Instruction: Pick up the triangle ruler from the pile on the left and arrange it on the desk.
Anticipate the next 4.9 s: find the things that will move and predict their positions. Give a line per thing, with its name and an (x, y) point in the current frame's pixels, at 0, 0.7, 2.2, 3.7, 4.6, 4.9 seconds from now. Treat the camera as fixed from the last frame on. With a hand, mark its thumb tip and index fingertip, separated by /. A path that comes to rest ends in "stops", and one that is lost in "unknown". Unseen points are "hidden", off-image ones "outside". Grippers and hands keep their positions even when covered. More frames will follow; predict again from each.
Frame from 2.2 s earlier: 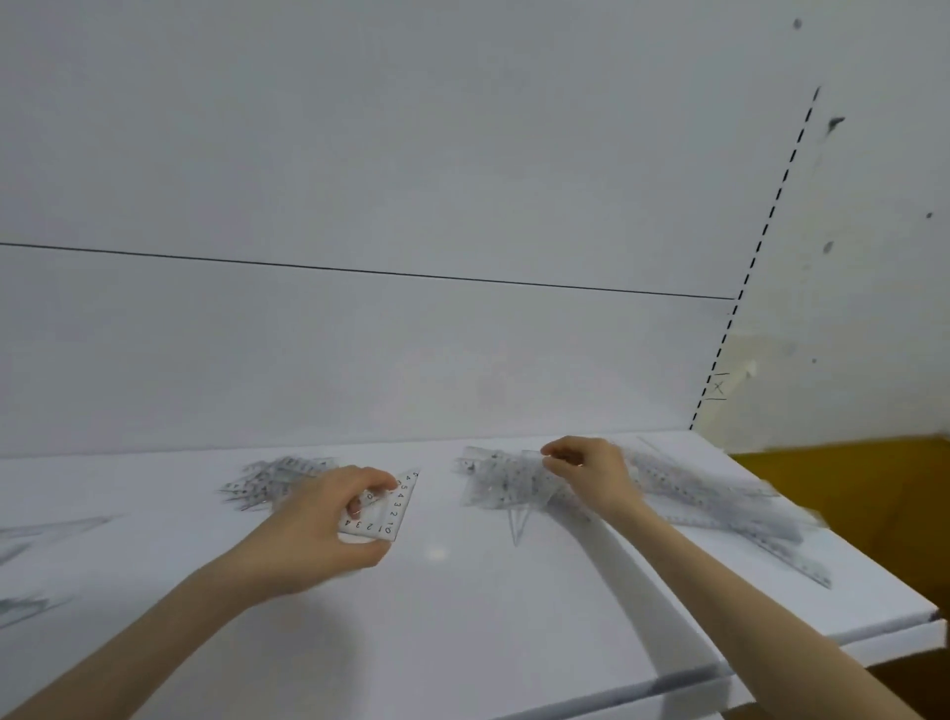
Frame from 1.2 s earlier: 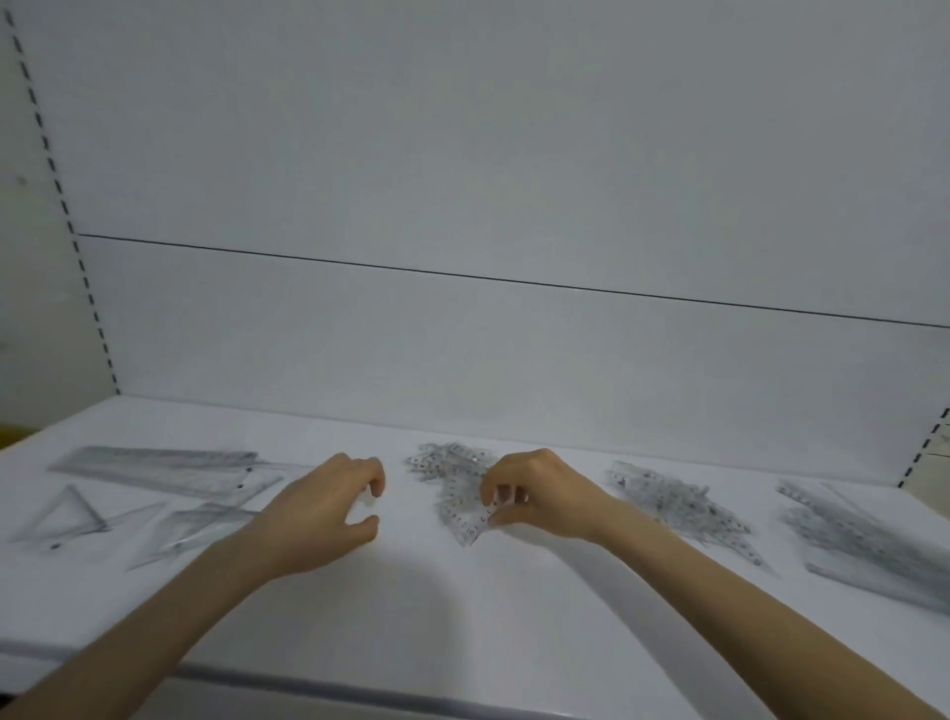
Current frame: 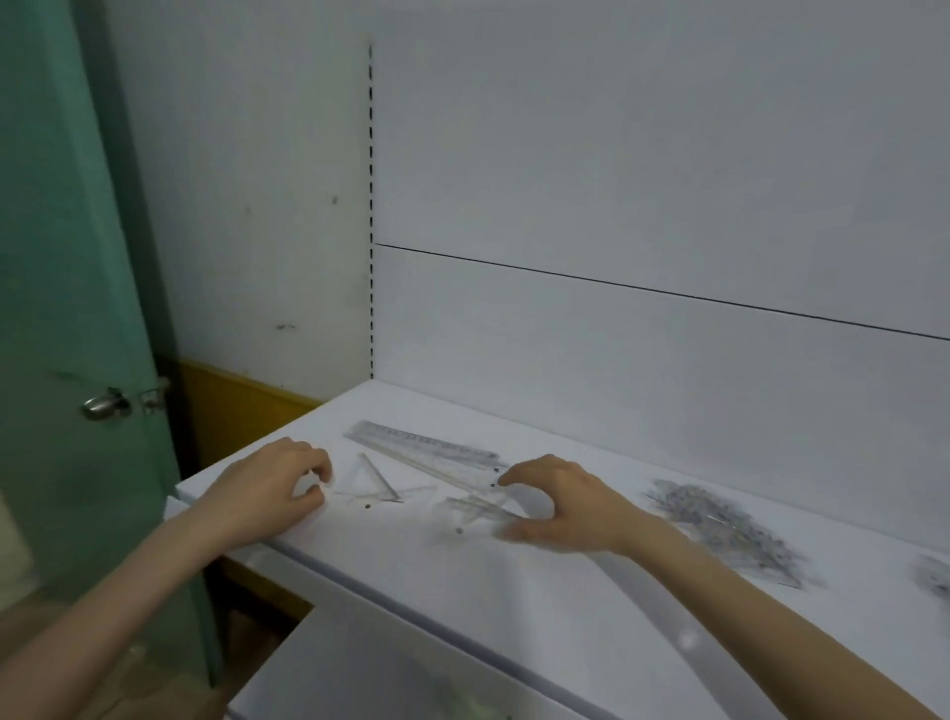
clear long triangle ruler: (475, 509) (475, 509) (562, 484) outside hidden hidden
clear long triangle ruler: hidden hidden (500, 524) (935, 657) outside outside
left hand: (330, 481)/(338, 471) (392, 458)/(403, 455) (485, 541)/(498, 509) (930, 687)/outside outside (863, 656)/(887, 627)
right hand: (499, 529)/(496, 479) (458, 549)/(456, 486) (595, 483)/(589, 471) outside outside outside

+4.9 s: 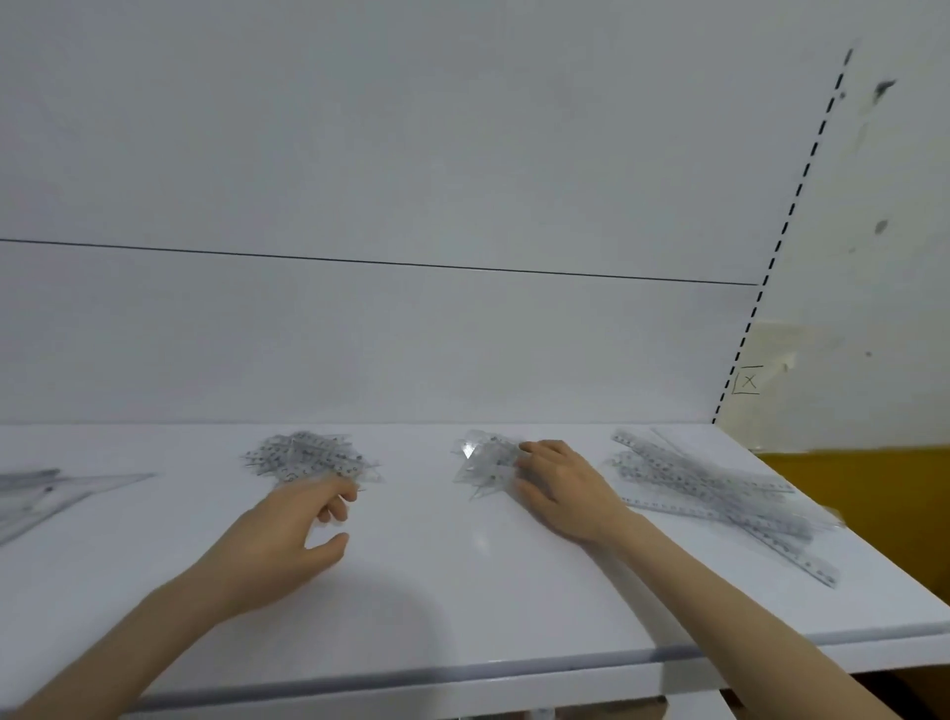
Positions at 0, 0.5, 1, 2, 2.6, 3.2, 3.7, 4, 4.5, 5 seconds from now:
clear straight ruler: hidden hidden outside outside outside outside (273, 460) (570, 515) (714, 475) (715, 468)
clear straight ruler: hidden hidden hidden outside outside outside (184, 465) (435, 495) (605, 502) (645, 505)
left hand: (349, 528)/(363, 499) (256, 529)/(270, 507) outside outside outside outside (156, 497)/(189, 455) (414, 519)/(429, 485) (581, 519)/(592, 485) (615, 513)/(633, 488)
right hand: (513, 480)/(525, 481) (450, 495)/(441, 435) outside outside (85, 458)/(61, 467) (72, 496)/(63, 465) (323, 524)/(327, 480) (615, 565)/(629, 531) (770, 512)/(750, 487) (733, 490)/(718, 464)

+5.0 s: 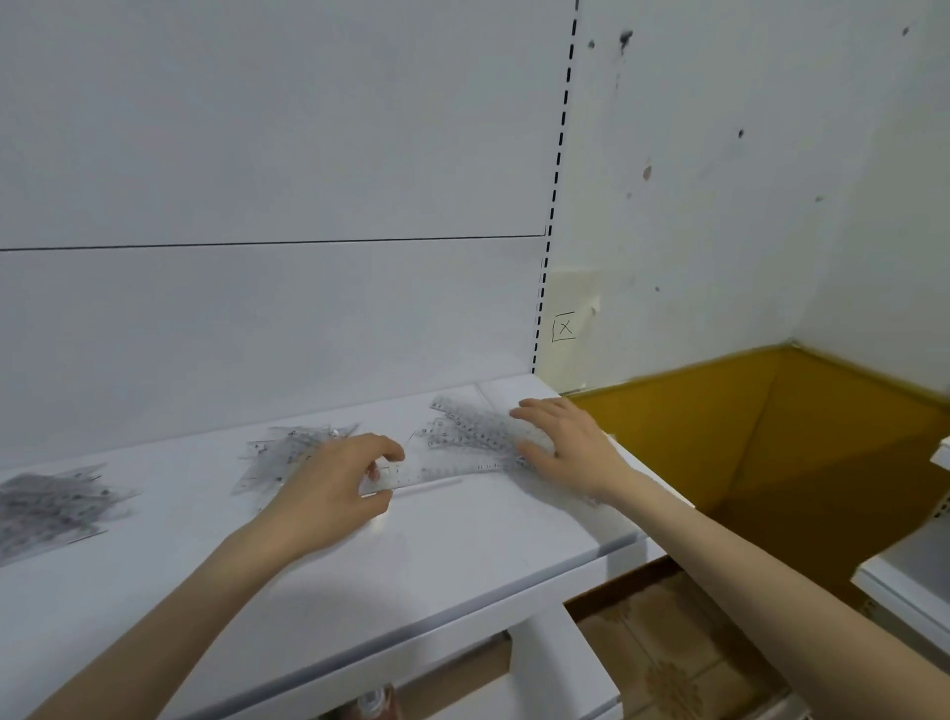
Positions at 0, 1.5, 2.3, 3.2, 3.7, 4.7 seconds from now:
left hand: (391, 489)/(405, 461) outside unknown
right hand: (514, 438)/(509, 415) (146, 520)/(147, 474) outside outside outside outside

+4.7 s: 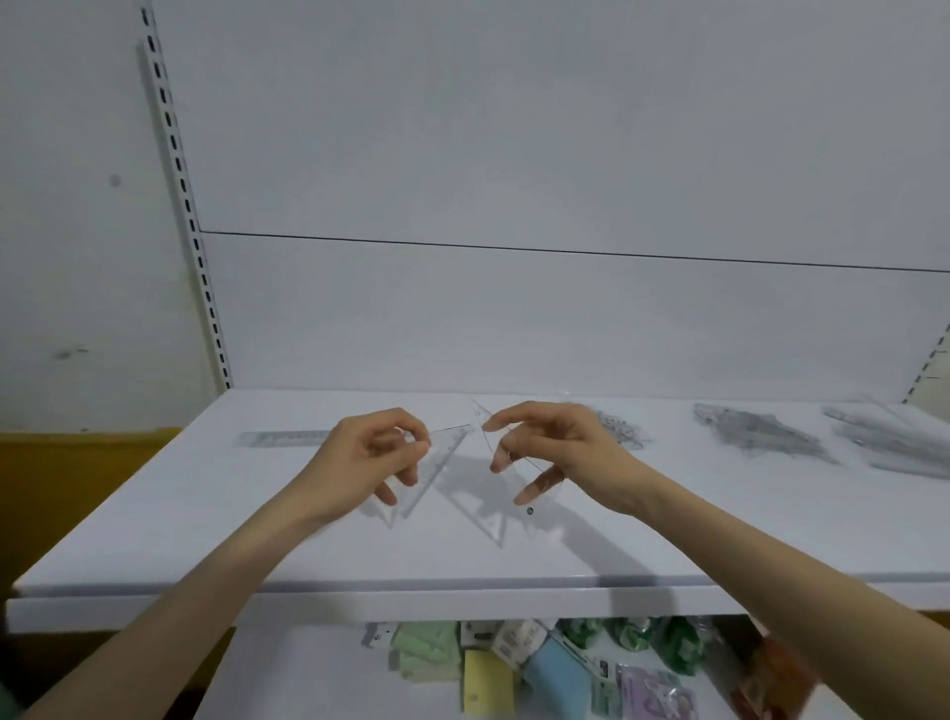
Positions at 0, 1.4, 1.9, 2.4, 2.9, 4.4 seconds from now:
clear long triangle ruler: (509, 468) (768, 432) (811, 422) hidden hidden hidden
small clear triangle ruler: (423, 457) (706, 453) (706, 456) (611, 432) hidden hidden
clear straight ruler with black markings: (297, 438) (297, 438) (297, 438) (297, 438) (297, 438) (342, 437)
left hand: (423, 445)/(428, 451) (742, 461)/(731, 451) (741, 469)/(725, 445) (515, 481)/(526, 454) (427, 499)/(430, 479) (324, 446)/(328, 421)
right hand: (509, 440)/(488, 432) (737, 442)/(727, 413) (752, 476)/(730, 461) (643, 432)/(633, 445) (634, 448)/(610, 446) (454, 444)/(439, 435)

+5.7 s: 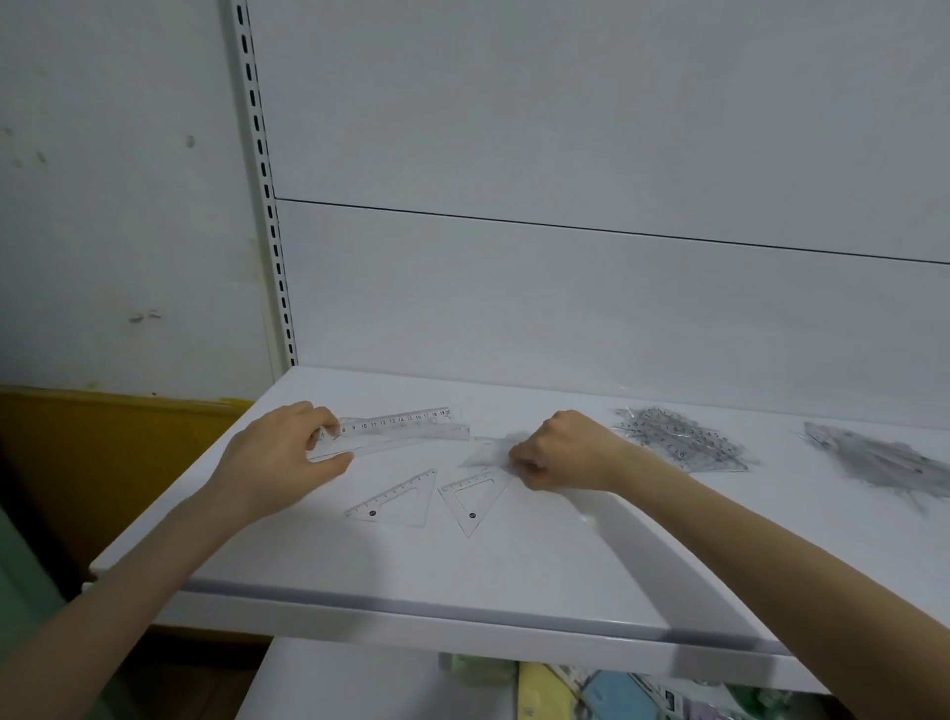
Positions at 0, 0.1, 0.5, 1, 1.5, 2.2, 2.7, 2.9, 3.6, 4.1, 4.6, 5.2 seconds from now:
clear straight ruler with black markings: (383, 423) (384, 425) (452, 412) (585, 434) (546, 413) outside outside outside outside hidden hidden hidden
small clear triangle ruler: (505, 456) (507, 453) (544, 452) (732, 453) (663, 424) hidden hidden hidden hidden hidden hidden hidden
left hand: (349, 444)/(338, 429) (350, 447)/(338, 432) (415, 444)/(400, 435) (565, 453)/(551, 443) (520, 441)/(512, 431) outside outside outside outside outside (711, 528)/(694, 511) (254, 597)/(258, 593)
right hand: (534, 466)/(553, 470) (528, 447)/(552, 461) (569, 448)/(580, 457) (756, 472)/(752, 470) (690, 445)/(670, 425) outside outside outside outside outside (894, 499)/(863, 471) (499, 539)/(472, 480)

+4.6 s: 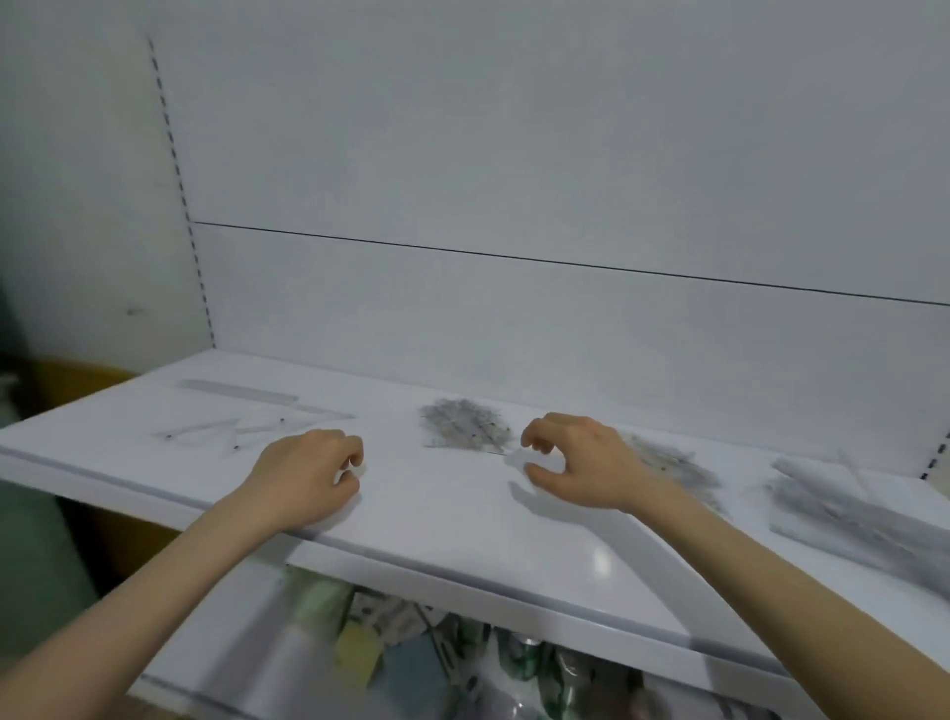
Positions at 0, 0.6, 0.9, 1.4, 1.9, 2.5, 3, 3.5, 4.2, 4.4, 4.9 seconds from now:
clear long triangle ruler: (255, 435) (255, 435) (246, 452) (203, 482) (210, 461) (200, 437) (359, 453) (596, 490) (633, 471) hidden hidden
small clear triangle ruler: (196, 434) (196, 434) (196, 434) (146, 424) (108, 442) (76, 406) (213, 442) (419, 462) (502, 439) (516, 429) (435, 416)
left hand: (356, 460)/(363, 451) (22, 452)/(27, 452) (71, 442)/(75, 439) (178, 438)/(197, 415) (149, 493)/(192, 441) (136, 421)/(126, 430) (266, 481)/(267, 442) (444, 499)/(470, 445) (509, 472)/(517, 430) (523, 468)/(534, 414) (431, 437)/(440, 375)
right hand: (528, 460)/(524, 438) (223, 456)/(233, 418) (218, 457)/(231, 442) (145, 492)/(184, 473) (181, 471)/(177, 469) (203, 447)/(189, 434) (366, 476)/(369, 442) (630, 499)/(627, 488) (675, 452)/(663, 444) (571, 462)/(558, 422) (475, 441)/(467, 434)

